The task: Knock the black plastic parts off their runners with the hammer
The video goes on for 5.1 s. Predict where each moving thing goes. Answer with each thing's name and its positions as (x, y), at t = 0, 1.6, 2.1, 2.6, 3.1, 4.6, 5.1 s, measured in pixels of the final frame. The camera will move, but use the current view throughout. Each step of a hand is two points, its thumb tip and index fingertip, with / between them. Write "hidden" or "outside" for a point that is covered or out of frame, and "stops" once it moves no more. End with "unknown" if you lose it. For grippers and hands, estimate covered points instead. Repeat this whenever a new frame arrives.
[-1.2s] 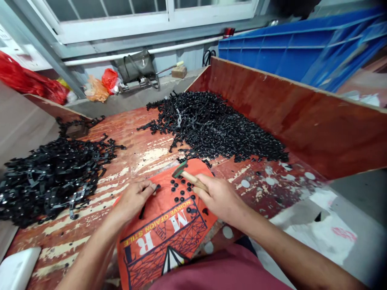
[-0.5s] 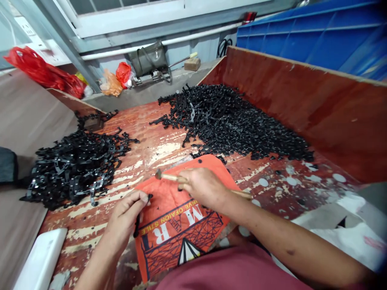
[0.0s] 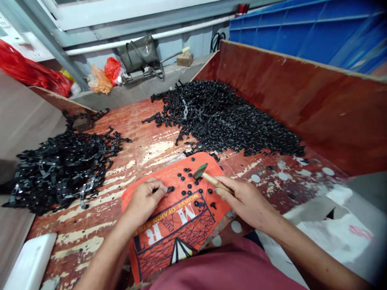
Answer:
wooden-handled hammer: (220, 185) (208, 201) (200, 189) (204, 193) (221, 180) (222, 176) (223, 179)
black plastic runner strip: (157, 193) (156, 189) (156, 190) (156, 192) (167, 167) (165, 182) hidden
left hand: (165, 189)/(165, 198) (166, 189)/(162, 193) (167, 188)/(161, 195) (167, 186)/(163, 193) (175, 166)/(168, 165) (171, 169)/(164, 181) unknown
right hand: (218, 188)/(208, 181) (198, 197)/(182, 181) (191, 189)/(177, 175) (189, 192)/(178, 179) (218, 184)/(208, 170) (219, 180)/(219, 185) (222, 186)/(219, 186)

